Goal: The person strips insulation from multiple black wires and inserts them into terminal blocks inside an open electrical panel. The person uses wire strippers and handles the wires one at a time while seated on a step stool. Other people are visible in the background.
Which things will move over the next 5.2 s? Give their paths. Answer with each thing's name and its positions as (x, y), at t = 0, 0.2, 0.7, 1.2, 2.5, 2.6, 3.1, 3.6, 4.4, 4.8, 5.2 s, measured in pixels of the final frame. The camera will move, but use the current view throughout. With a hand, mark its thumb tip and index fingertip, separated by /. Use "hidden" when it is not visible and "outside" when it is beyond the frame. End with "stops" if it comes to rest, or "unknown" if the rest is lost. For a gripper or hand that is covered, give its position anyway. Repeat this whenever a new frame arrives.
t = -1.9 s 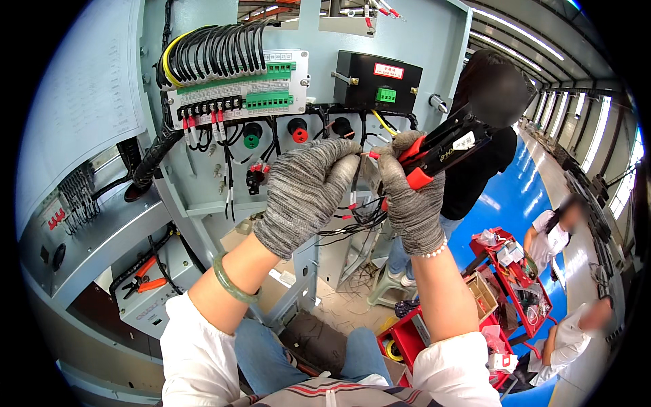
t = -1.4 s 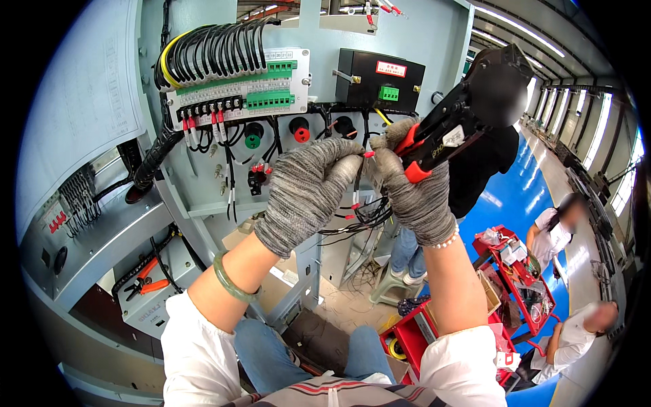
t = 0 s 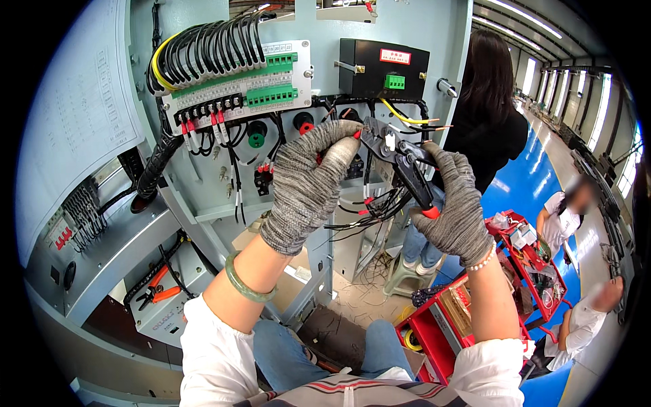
black crimping pliers with red handles: (403, 163) (403, 163) (408, 155) (405, 155) (404, 161) (403, 161) (440, 161) (413, 254) (368, 286) (384, 280) (395, 260)
handful of red crimp terminals: (319, 159) (321, 159) (323, 157) (320, 157) (318, 161) (318, 161) (339, 244) (353, 296) (355, 304) (361, 311) hidden
red crimp terminal: (357, 134) (363, 133) (368, 131) (365, 128) (361, 132) (361, 132) (359, 136) (365, 146) stops
left hand: (351, 142)/(356, 131) (351, 143)/(356, 131) (358, 144)/(361, 131) (355, 143)/(358, 128) (356, 145)/(356, 133) (356, 143)/(354, 131) (359, 143)/(356, 131) (356, 266)/(375, 266) (341, 279)/(360, 271) (364, 286)/(375, 286) (358, 285)/(370, 269)
right hand: (421, 211)/(428, 146) (421, 214)/(428, 149) (426, 186)/(431, 139) (412, 191)/(423, 140) (426, 194)/(418, 151) (418, 192)/(416, 150) (430, 201)/(445, 145) (397, 280)/(401, 256) (364, 306)/(373, 273) (376, 294)/(383, 279) (376, 286)/(381, 269)

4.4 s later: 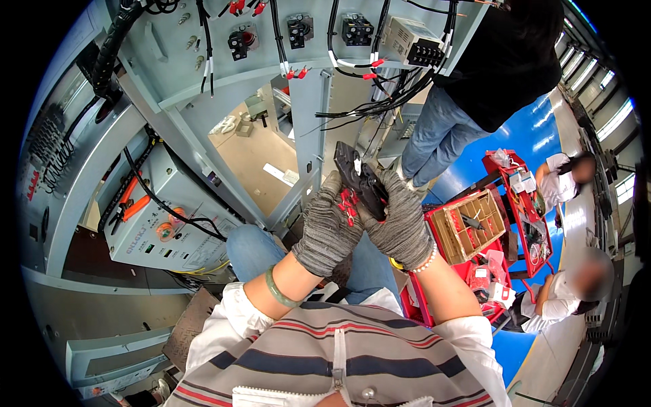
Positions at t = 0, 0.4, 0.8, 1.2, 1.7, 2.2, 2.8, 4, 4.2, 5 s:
black crimping pliers with red handles: (364, 185) (385, 179) (403, 154) (464, 83) outside outside outside (431, 29) (423, 19) (404, 19)
handful of red crimp terminals: (348, 206) (354, 215) hidden hidden hidden hidden hidden outside outside outside
red crimp terminal: hidden hidden hidden (396, 121) outside outside outside outside stops
left hand: (332, 174)/(356, 166) (361, 184)/(373, 186) (354, 178)/(370, 163) (340, 108)/(356, 94) outside outside outside outside outside outside
right hand: (359, 209)/(372, 169) (373, 196)/(384, 178) (377, 183)/(384, 163) (407, 121)/(412, 90) outside outside outside (450, 75)/(464, 32) (443, 68)/(457, 22) (417, 72)/(432, 24)

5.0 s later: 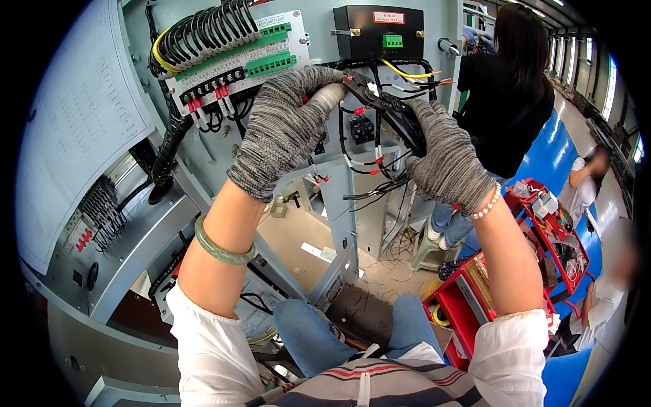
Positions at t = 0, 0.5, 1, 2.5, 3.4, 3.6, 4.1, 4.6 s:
black crimping pliers with red handles: (393, 110) (396, 107) (398, 111) (469, 124) (459, 225) (427, 245) (392, 259) (416, 237)
handful of red crimp terminals: (305, 99) (305, 98) (304, 101) hidden (381, 278) stops
left hand: (342, 86)/(344, 78) (343, 90)/(345, 83) (343, 89)/(344, 83) (343, 110)/(349, 87) (371, 260)/(398, 251) (369, 254)/(391, 244) (372, 257)/(386, 250) (385, 259)/(391, 255)
right hand: (412, 154)/(415, 106) (407, 135)/(412, 99) (410, 140)/(409, 120) (452, 176)/(430, 117) (425, 256)/(426, 251) (412, 272)/(413, 253) (396, 278)/(398, 247) (404, 263)/(410, 250)

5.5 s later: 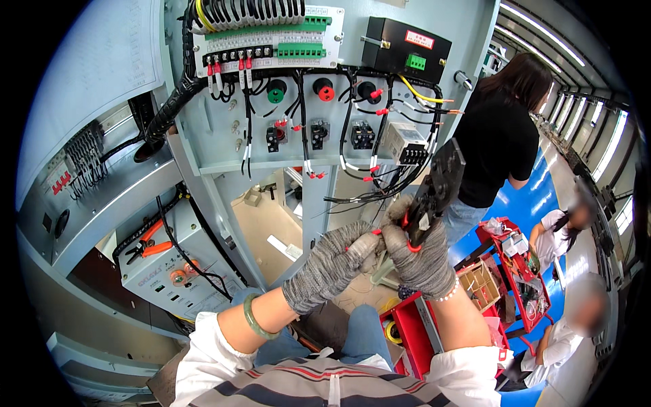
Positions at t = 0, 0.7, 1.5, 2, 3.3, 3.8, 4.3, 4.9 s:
black crimping pliers with red handles: (430, 201) (480, 125) (437, 53) (404, 28) (402, 134) (397, 134) (391, 129) (390, 129)
red crimp terminal: (377, 232) (400, 152) (371, 79) (369, 88) (333, 85) (350, 89) (350, 93) (354, 93)
left hand: (374, 238)/(379, 236) (315, 121)/(323, 118) (355, 94)/(352, 90) (359, 98)/(355, 94) (339, 88)/(345, 87) (348, 92)/(354, 88) (352, 95)/(358, 89) (350, 97)/(358, 90)
right hand: (385, 229)/(389, 212) (413, 141)/(419, 134) (377, 74)/(383, 62) (376, 80)/(380, 62) (419, 176)/(434, 144) (404, 176)/(426, 130) (397, 173)/(419, 123) (399, 163)/(415, 122)

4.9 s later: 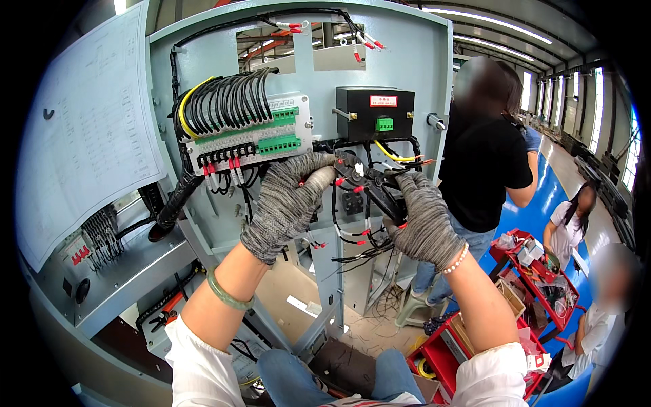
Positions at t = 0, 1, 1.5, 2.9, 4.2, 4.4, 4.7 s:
black crimping pliers with red handles: (377, 189) (381, 185) (380, 180) (408, 297) (376, 325) (372, 333) (388, 316)
left hand: (332, 172)/(339, 162) (330, 167)/(335, 163) (333, 169)/(334, 164) (385, 331)/(388, 323) (385, 349)/(383, 337) (383, 353)/(385, 342) (394, 341)/(388, 332)
right hand: (391, 219)/(399, 177) (399, 210)/(397, 172) (398, 203)/(396, 175) (417, 348)/(401, 308) (380, 348)/(381, 324) (382, 349)/(383, 332) (386, 338)/(387, 324)

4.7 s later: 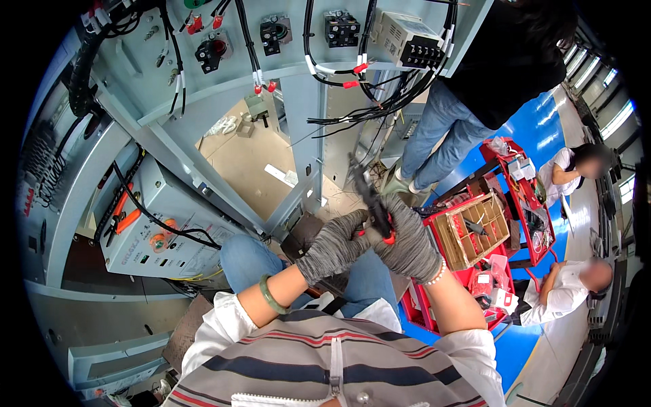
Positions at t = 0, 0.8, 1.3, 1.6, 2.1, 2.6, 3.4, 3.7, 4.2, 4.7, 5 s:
black crimping pliers with red handles: (373, 203) (408, 198) (450, 175) (494, 107) (499, 60) (488, 70) (496, 65) (463, 47) (438, 47) (445, 113) (436, 117)
red crimp terminal: (360, 233) (380, 214) (396, 198) (423, 116) (431, 67) (420, 89) (425, 79) (414, 84) (407, 83) (398, 76) (394, 78)
black wire with white sleeve: (334, 121) (334, 121) (364, 107) (384, 99) (407, 80) (379, 84) (398, 91) (394, 92) (388, 88) hidden hidden
left hand: (377, 238)/(369, 222) (367, 221)/(370, 221) (352, 105)/(349, 85) (378, 97)/(380, 79) (404, 86)/(404, 72) (365, 99)/(370, 80) (406, 96)/(400, 81) (408, 95)/(403, 82) (404, 93)/(402, 76) (395, 89)/(394, 70) (392, 88)/(391, 71)
right hand: (368, 234)/(371, 215) (379, 220)/(387, 205) (402, 200)/(412, 179) (434, 113)/(447, 102) (448, 64)/(450, 52) (432, 84)/(439, 71) (435, 75)/(442, 61) (426, 82)/(433, 58) (417, 84)/(428, 52) (453, 145)/(464, 95) (446, 157)/(463, 96)

